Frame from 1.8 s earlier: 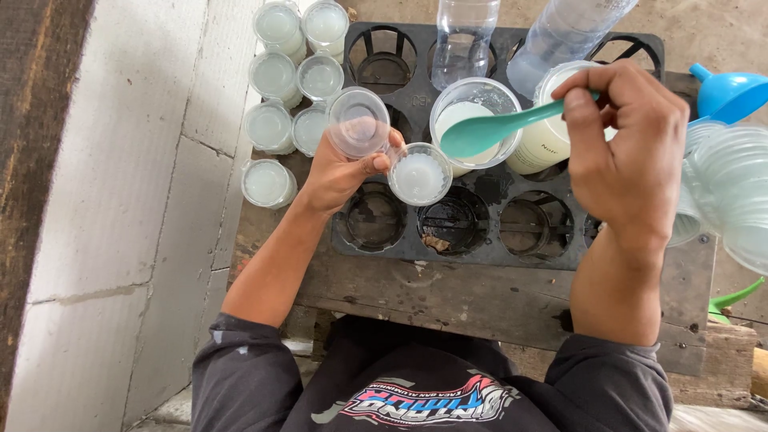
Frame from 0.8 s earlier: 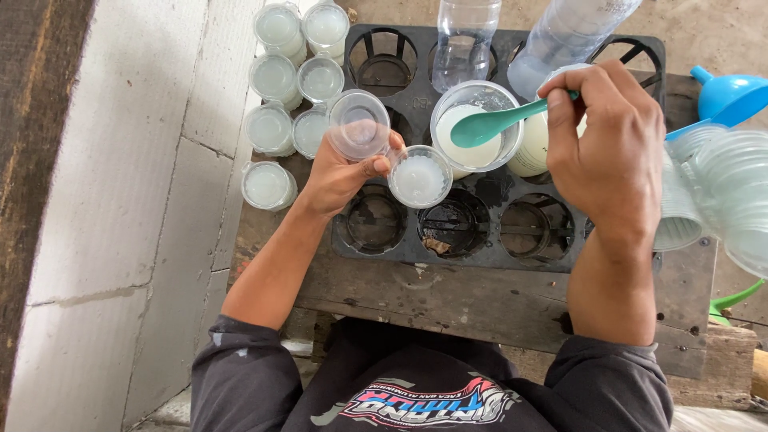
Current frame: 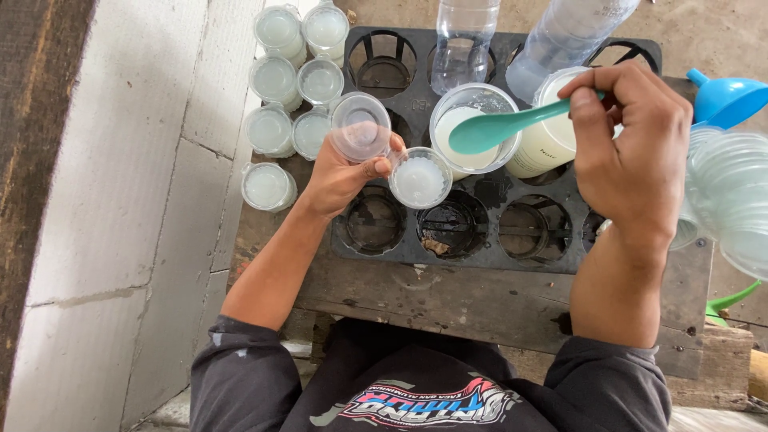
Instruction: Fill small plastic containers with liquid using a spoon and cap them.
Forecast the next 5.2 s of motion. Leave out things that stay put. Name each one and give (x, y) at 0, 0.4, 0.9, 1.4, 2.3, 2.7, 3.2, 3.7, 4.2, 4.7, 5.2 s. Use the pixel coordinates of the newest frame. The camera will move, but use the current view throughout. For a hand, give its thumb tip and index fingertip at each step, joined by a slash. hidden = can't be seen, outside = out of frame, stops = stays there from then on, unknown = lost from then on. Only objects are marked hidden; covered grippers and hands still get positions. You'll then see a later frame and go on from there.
teal plastic spoon: (510, 122) (460, 156) (509, 115) (492, 125) (476, 141) (484, 129) (498, 116) (488, 126) (509, 116) (484, 140) (495, 125)
right hand: (586, 92)/(564, 98) (519, 132)/(504, 136) (573, 86)/(559, 92) (535, 100)/(526, 102) (541, 108)/(532, 115) (559, 98)/(547, 106) (552, 87)/(543, 94) (534, 99)/(525, 101) (581, 84)/(565, 91) (553, 106)/(535, 114) (571, 92)/(560, 102)

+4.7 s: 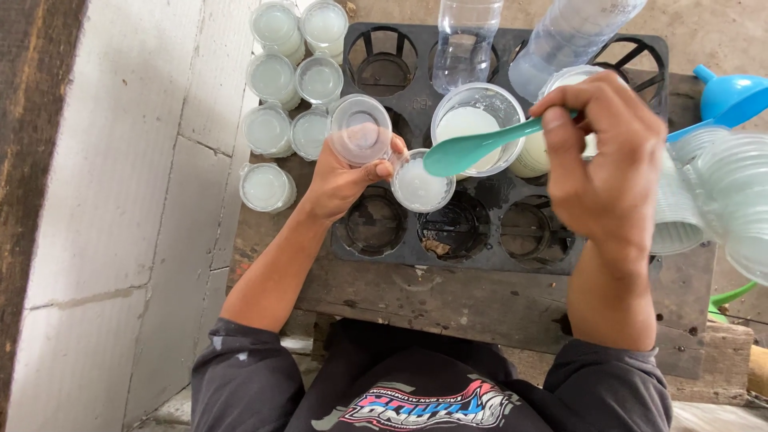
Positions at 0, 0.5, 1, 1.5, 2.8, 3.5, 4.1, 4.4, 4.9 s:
teal plastic spoon: (486, 143) (498, 127) (499, 121) (497, 125) (522, 113) (502, 124) (490, 147) (483, 149) (515, 122)
right hand: (557, 108)/(538, 116) (577, 94)/(564, 104) (555, 92)/(546, 97) (550, 92)/(542, 97) (597, 82)/(581, 89) (555, 96)/(545, 100) (555, 110)/(545, 119) (551, 121)/(539, 122) (568, 94)/(561, 97)

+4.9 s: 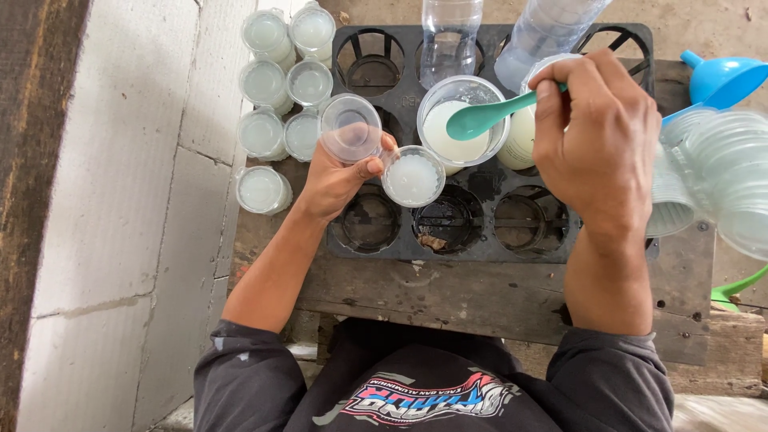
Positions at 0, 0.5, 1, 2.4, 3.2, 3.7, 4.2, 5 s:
teal plastic spoon: (498, 110) (488, 113) (491, 118) (487, 114) (455, 145) (500, 96) (480, 112) (504, 104)
right hand: (546, 80)/(540, 84) (540, 81)/(533, 87) (563, 80)/(544, 90) (536, 80)/(528, 86) (505, 113)/(495, 116) (579, 61)/(563, 71) (520, 79)/(520, 81) (578, 64)/(559, 77)

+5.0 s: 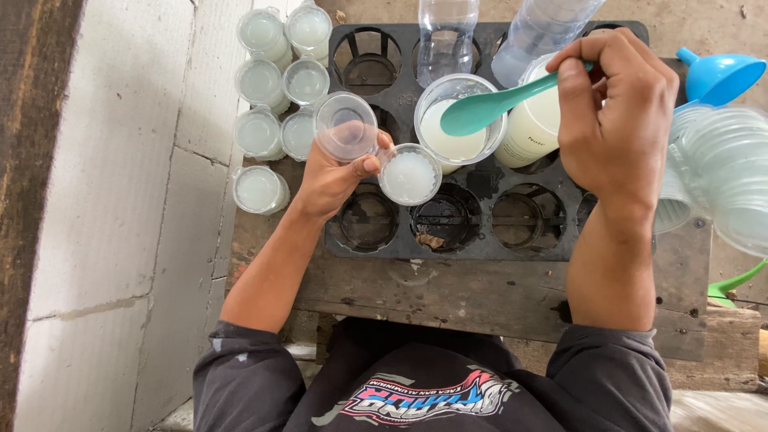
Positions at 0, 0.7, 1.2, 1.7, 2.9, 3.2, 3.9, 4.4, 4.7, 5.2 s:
teal plastic spoon: (500, 102) (468, 123) (487, 99) (479, 111) (492, 106) (474, 118) (476, 120) (484, 106) (481, 111) (479, 115)
right hand: (573, 61)/(555, 74) (535, 83)/(523, 90) (538, 68)/(529, 74) (528, 75)/(520, 83) (544, 70)/(539, 74) (514, 84)/(509, 89) (539, 75)/(527, 86) (554, 63)/(537, 77) (528, 75)/(524, 80) (529, 75)/(521, 84)

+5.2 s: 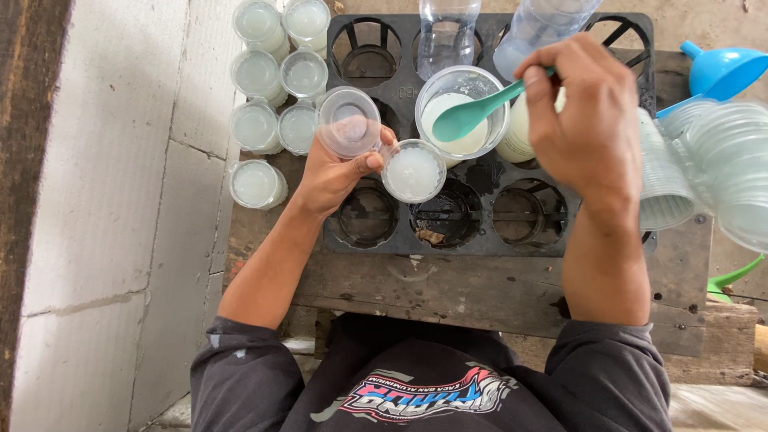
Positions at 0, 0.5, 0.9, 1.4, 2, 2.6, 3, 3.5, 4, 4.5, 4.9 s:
teal plastic spoon: (481, 108) (469, 124) (470, 118) (488, 102) (479, 110) (470, 121) (480, 103) (478, 106) (490, 98) (469, 126) (480, 101)
right hand: (533, 67)/(525, 76) (529, 79)/(517, 90) (540, 74)/(527, 85) (542, 65)/(533, 74) (532, 71)/(522, 77) (534, 75)/(522, 86) (552, 61)/(536, 73) (522, 69)/(516, 74) (547, 59)/(535, 69) (534, 80)/(522, 90) (550, 63)/(538, 72)

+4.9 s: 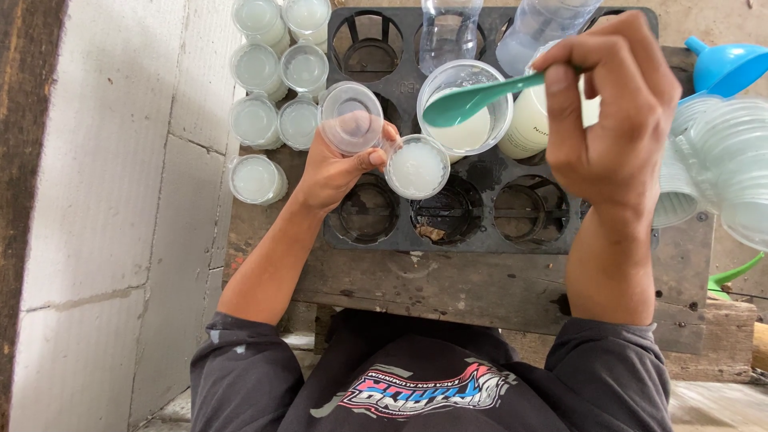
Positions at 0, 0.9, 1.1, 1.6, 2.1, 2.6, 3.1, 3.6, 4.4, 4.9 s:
teal plastic spoon: (484, 95) (488, 93) (478, 104) (495, 96) (466, 128) (498, 97) (486, 104) (497, 108) (490, 100) (489, 103)
right hand: (555, 56)/(542, 66) (541, 59)/(531, 64) (526, 69)/(520, 71) (563, 54)/(545, 65) (520, 91)/(513, 98) (553, 59)/(542, 68) (536, 69)/(526, 73) (568, 66)/(550, 80) (540, 65)/(534, 70) (546, 64)/(534, 70)

